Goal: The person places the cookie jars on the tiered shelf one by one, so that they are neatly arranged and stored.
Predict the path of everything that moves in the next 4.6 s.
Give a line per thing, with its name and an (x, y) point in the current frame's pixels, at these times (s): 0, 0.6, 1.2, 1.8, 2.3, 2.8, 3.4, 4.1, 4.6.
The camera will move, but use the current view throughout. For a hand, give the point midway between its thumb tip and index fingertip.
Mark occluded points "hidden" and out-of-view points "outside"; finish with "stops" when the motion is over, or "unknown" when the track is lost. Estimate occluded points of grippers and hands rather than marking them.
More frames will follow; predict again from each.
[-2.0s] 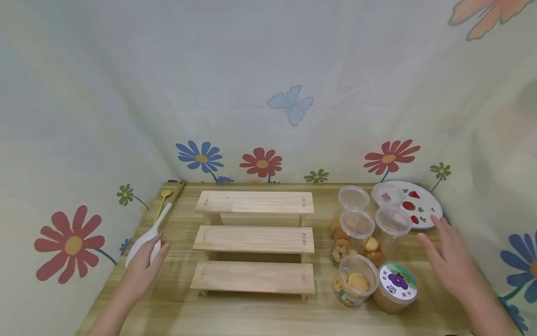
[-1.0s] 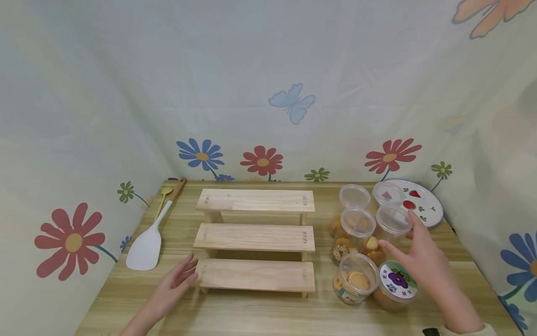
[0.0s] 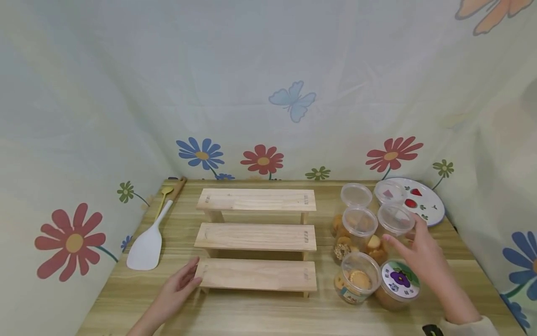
tall clear jar of round golden cookies: (386, 233) (388, 233) (397, 228) (406, 223) (415, 220) (414, 221) (411, 219) (394, 199) (372, 186)
right hand: (388, 221) (392, 220) (403, 217) (417, 213) (426, 208) (422, 206) (421, 201) (404, 185) (378, 172)

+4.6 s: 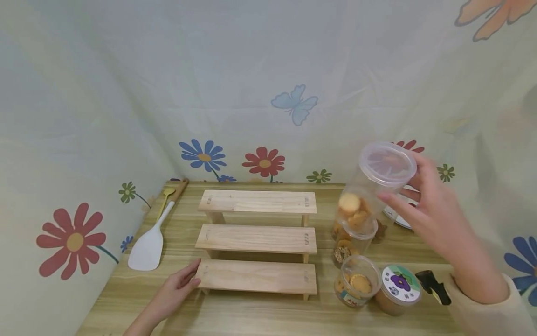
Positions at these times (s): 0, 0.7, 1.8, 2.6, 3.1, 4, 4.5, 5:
tall clear jar of round golden cookies: (373, 189) (336, 180) (286, 177) (255, 175) (237, 173) (225, 175) stops
right hand: (379, 175) (340, 164) (288, 159) (255, 156) (237, 152) (223, 154) stops

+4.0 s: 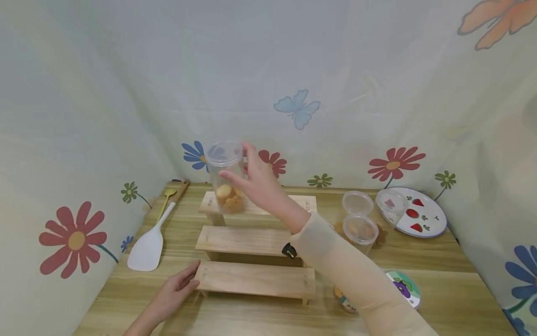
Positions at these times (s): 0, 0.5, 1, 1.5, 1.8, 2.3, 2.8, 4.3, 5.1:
right hand: (225, 156) (224, 155) (224, 154) (229, 151) (234, 153) (246, 162) (263, 176) (351, 210) (353, 222)

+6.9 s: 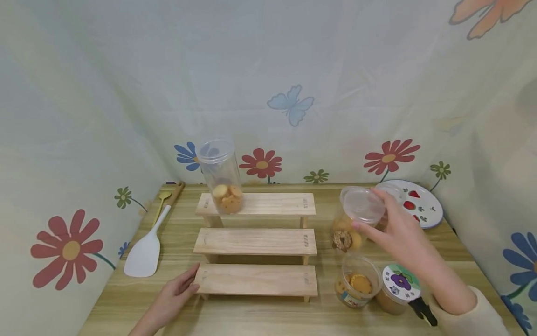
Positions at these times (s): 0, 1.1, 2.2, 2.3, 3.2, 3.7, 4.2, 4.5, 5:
tall clear cookie jar with a sprinkled ring cookie: (355, 223) (356, 207) (318, 189) (314, 189) (287, 180) (281, 178) stops
right hand: (355, 204) (357, 191) (319, 175) (314, 175) (282, 160) (276, 154) (275, 148) (275, 147) (281, 146)

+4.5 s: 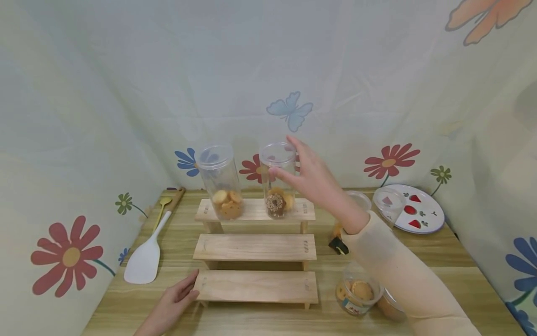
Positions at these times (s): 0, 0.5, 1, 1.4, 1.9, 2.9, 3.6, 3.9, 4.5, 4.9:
right hand: (274, 152) (280, 151) (301, 149) (319, 156) (341, 168) (393, 176) (390, 192) (387, 196) (384, 202) (381, 204)

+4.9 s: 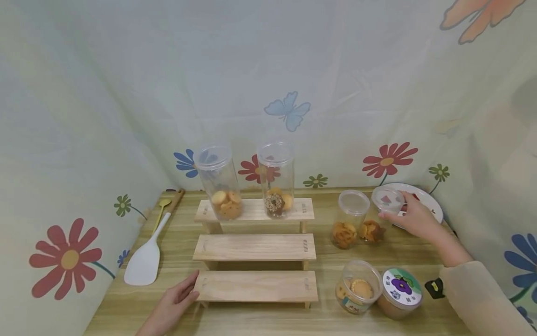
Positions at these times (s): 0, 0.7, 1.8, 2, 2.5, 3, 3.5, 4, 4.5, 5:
clear jar of golden and brown cookies: (379, 216) (378, 215) (384, 209) (385, 209) (393, 202) (396, 198) (400, 193) (385, 197) hidden (343, 216)
right hand: (380, 203) (380, 202) (389, 195) (390, 193) (399, 187) (405, 184) (414, 178) (404, 180) (383, 192) (364, 204)

